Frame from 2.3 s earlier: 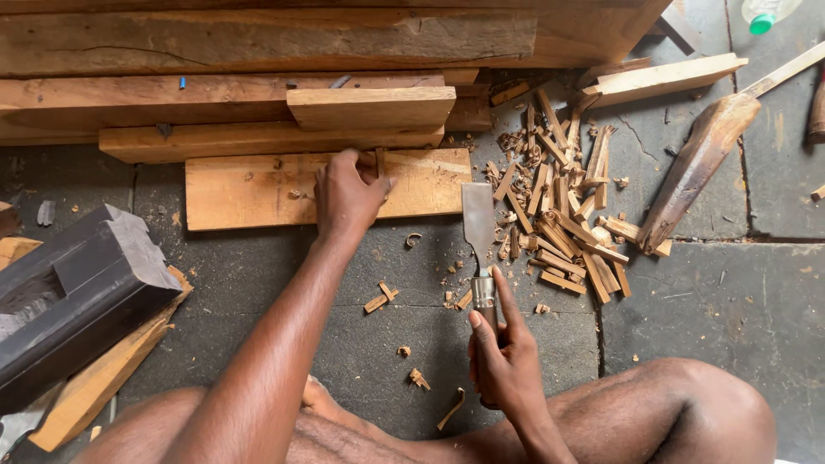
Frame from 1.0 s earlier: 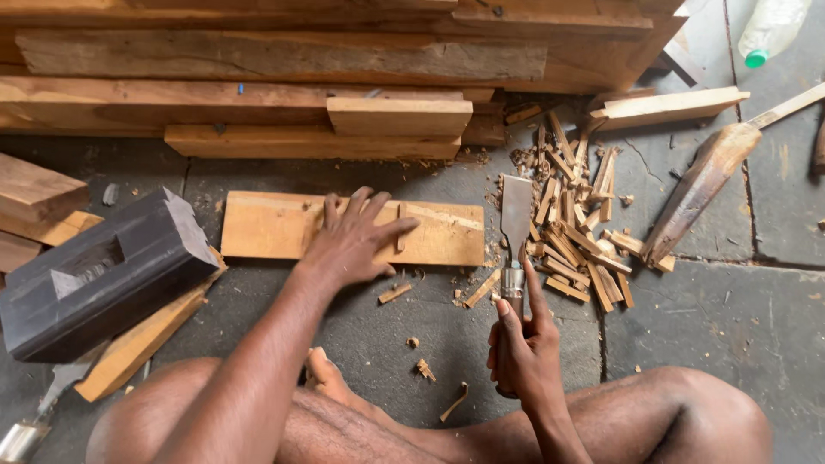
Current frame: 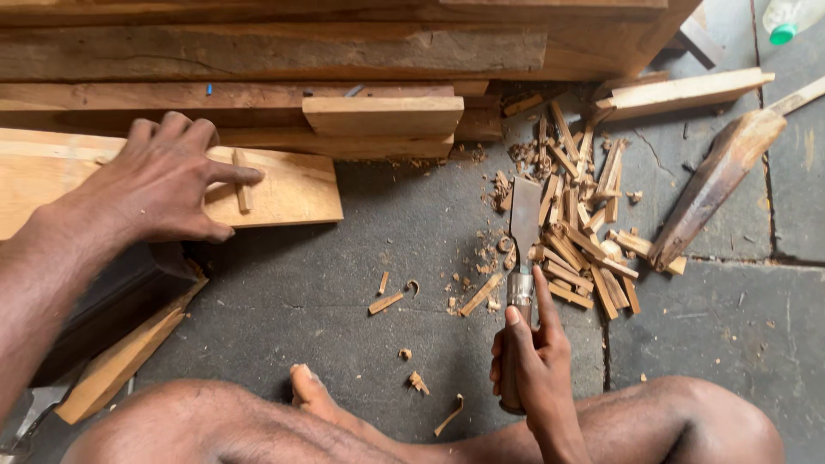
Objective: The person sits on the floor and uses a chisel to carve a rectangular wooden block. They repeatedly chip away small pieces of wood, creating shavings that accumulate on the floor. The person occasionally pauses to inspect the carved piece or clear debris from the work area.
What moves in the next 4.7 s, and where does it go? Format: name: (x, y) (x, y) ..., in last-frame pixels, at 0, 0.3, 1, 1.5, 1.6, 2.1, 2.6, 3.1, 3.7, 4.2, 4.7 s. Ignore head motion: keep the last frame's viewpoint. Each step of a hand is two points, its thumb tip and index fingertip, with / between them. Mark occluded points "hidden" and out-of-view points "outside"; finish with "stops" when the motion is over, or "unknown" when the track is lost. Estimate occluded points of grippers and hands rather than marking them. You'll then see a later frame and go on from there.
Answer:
wide chisel with dark wooden handle: (520, 290) (525, 291) (542, 289) (534, 284) (527, 284) (526, 282) (527, 282) (509, 286) (488, 294) (467, 294) (443, 294)
flat light wooden board: (148, 184) (237, 192) (332, 188) (346, 184) (343, 186) stops
small thin wooden peg: (241, 182) (318, 185) (380, 194) (401, 203) (396, 206) (390, 195) (406, 230) (402, 185) (402, 172) stops
left hand: (224, 243)/(250, 179) (306, 238)/(331, 178) (371, 236)/(399, 185) (386, 220)/(413, 197) (385, 221)/(411, 193) (377, 218)/(398, 178) (401, 252)/(412, 209) (416, 210)/(391, 155) (403, 174)/(397, 168) (403, 170)/(390, 176) (411, 176)/(393, 177)
right hand: (509, 315)/(538, 271) (516, 316)/(544, 268) (532, 314)/(563, 273) (521, 311)/(552, 268) (515, 307)/(547, 264) (512, 306)/(543, 263) (515, 308)/(547, 268) (497, 310)/(527, 265) (476, 320)/(506, 271) (459, 324)/(485, 275) (436, 325)/(457, 276)

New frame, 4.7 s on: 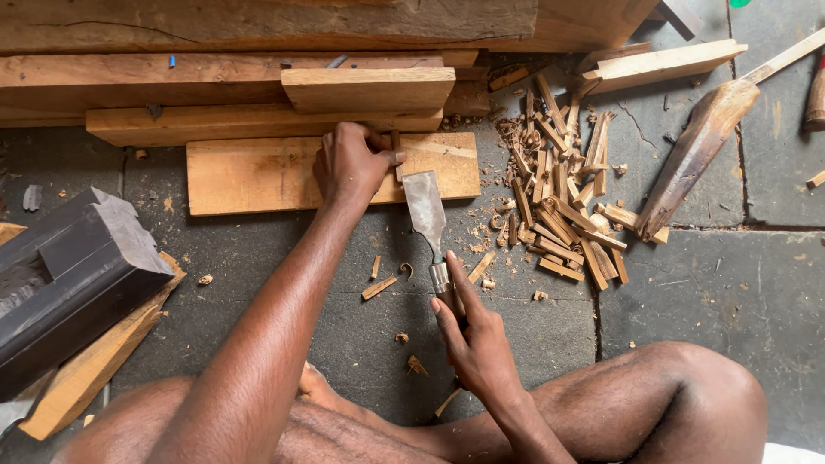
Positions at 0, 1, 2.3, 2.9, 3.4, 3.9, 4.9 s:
wide chisel with dark wooden handle: (441, 276) (427, 270) (457, 276) (442, 280) (442, 283) (440, 285) (416, 236)
left hand: (404, 155)/(385, 156) (424, 211)/(355, 158) (369, 187)/(405, 164) (423, 222)/(403, 168) (423, 224)/(405, 168) (422, 224)/(404, 169) (404, 167)/(363, 153)
right hand: (435, 308)/(454, 258) (423, 295)/(440, 245) (451, 306)/(469, 251) (438, 309)/(453, 253) (439, 313)/(452, 258) (436, 312)/(451, 256) (408, 256)/(425, 206)

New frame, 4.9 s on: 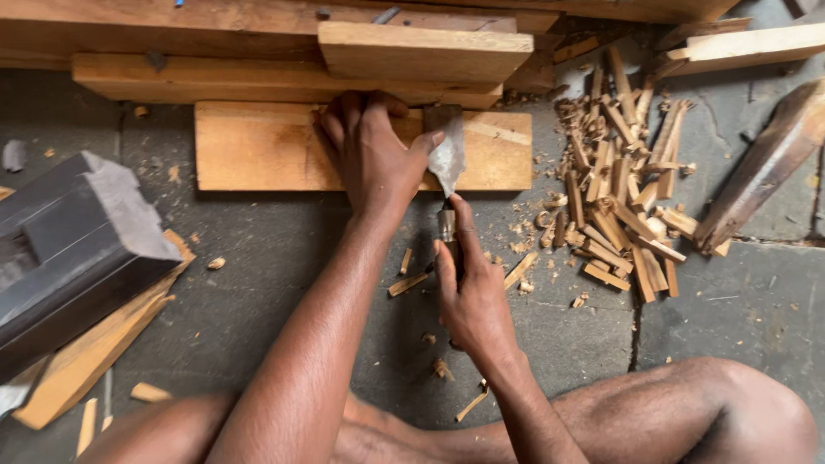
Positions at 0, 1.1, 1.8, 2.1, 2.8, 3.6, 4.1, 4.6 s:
wide chisel with dark wooden handle: (447, 223) (479, 273) (469, 269) (463, 255) (546, 263) (489, 272) (471, 271) (469, 242)
left hand: (435, 140)/(390, 120) (424, 177)/(439, 148) (460, 193)/(407, 99) (457, 174)/(367, 93) (442, 169)/(407, 137) (449, 131)/(431, 133) (472, 172)/(406, 116) (474, 176)/(375, 87)
right hand: (437, 246)/(460, 190) (468, 306)/(492, 241) (462, 297)/(482, 244) (457, 282)/(478, 228) (519, 277)/(550, 234) (481, 301)/(503, 241) (465, 295)/(483, 239) (459, 260)/(483, 205)

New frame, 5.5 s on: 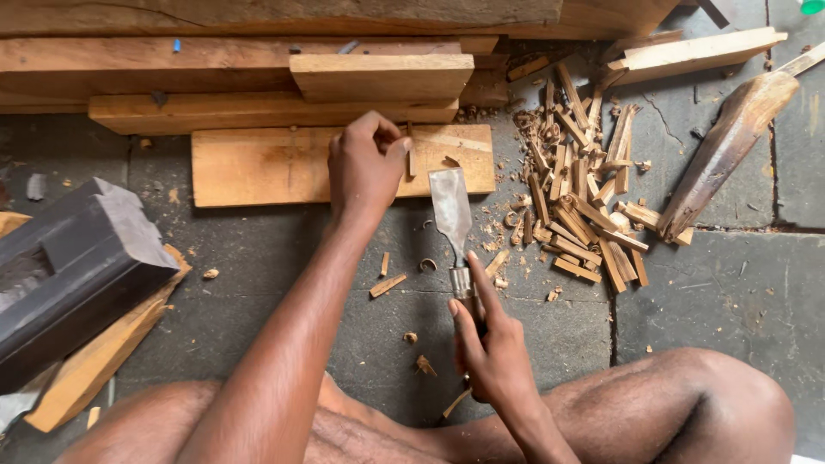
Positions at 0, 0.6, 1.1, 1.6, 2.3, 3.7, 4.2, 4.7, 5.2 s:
wide chisel with dark wooden handle: (460, 281) (441, 271) (432, 249) (416, 214) (470, 252) (483, 250) (450, 257) (429, 243) (415, 255)
small thin wooden peg: (410, 151) (407, 138) (406, 136) (406, 136) (406, 136) (406, 136) (390, 134) (392, 123) (398, 130)
left hand: (405, 139)/(394, 140) (413, 148)/(386, 148) (439, 182)/(355, 124) (424, 135)/(367, 133) (418, 149)/(385, 136) (370, 140)/(377, 125) (389, 132)/(383, 137) (394, 134)/(382, 125) (414, 159)/(364, 118)
right hand: (453, 301)/(474, 247) (436, 294)/(446, 240) (428, 272)/(440, 222) (408, 232)/(420, 186) (464, 276)/(476, 226) (473, 277)/(494, 230) (440, 286)/(468, 233) (422, 271)/(444, 220) (409, 277)/(432, 227)

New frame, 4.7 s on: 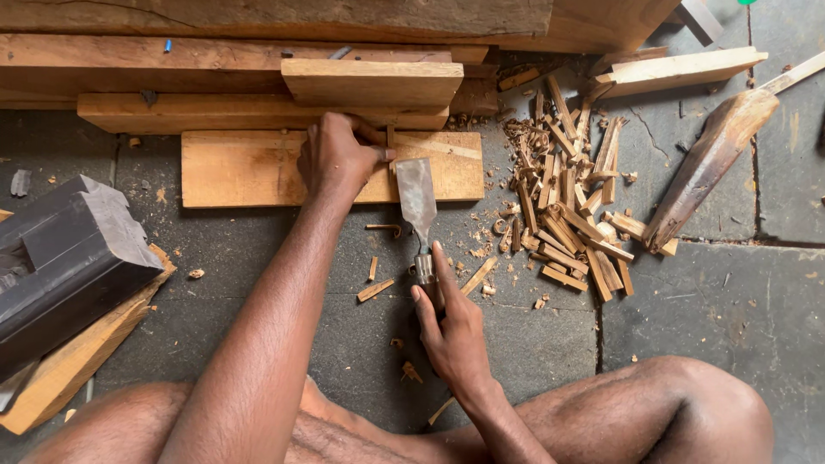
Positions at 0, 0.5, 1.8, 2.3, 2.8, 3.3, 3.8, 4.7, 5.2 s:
wide chisel with dark wooden handle: (424, 267) (410, 278) (426, 242) (513, 297) (535, 289) (511, 281) (509, 279) (503, 279) (491, 283)
small thin wooden peg: (391, 147) (397, 154) hidden hidden hidden (447, 209) (458, 219) (423, 203) (408, 201)
left hand: (392, 157)/(380, 148) (412, 182)/(364, 141) (381, 158)/(326, 129) (466, 152)/(462, 138) (501, 137)/(493, 136) (447, 195)/(452, 168) (457, 177)/(472, 180) (425, 172)/(426, 162) (413, 175)/(406, 171)
right hand: (417, 294)/(440, 244) (403, 300)/(427, 251) (419, 253)/(440, 213) (510, 319)/(526, 273) (528, 301)/(546, 267) (502, 298)/(523, 259) (500, 297)/(523, 257) (495, 299)/(516, 259) (482, 303)/(504, 261)

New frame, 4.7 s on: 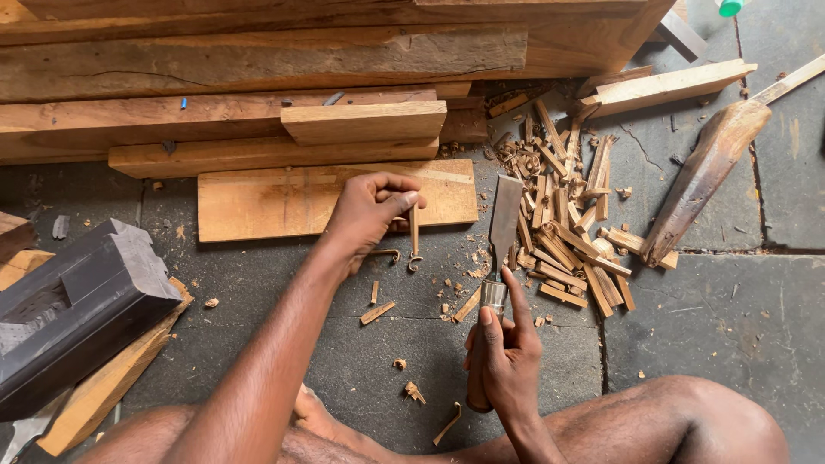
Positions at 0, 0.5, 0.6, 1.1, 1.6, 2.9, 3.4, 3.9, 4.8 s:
wide chisel with dark wooden handle: (494, 294) (484, 299) (477, 300) (453, 295) (423, 288) (410, 255) (472, 283) (440, 294) (431, 249)
small thin wooden peg: (414, 226) (401, 224) (388, 214) (395, 185) (396, 174) hidden (400, 187) (402, 178) hidden
left hand: (413, 196)/(414, 187) (404, 199)/(399, 196) (396, 186)/(388, 183) (399, 179)/(392, 186) (398, 179)/(374, 180) (406, 179)/(346, 171) (373, 205)/(397, 181) (372, 211)/(401, 186) (416, 176)/(359, 162)
right hand: (486, 314)/(506, 275) (474, 318)/(495, 277) (467, 319)/(489, 276) (440, 333)/(473, 275) (417, 316)/(441, 270) (398, 281)/(427, 236) (460, 316)/(492, 268) (437, 325)/(452, 275) (427, 275)/(446, 228)

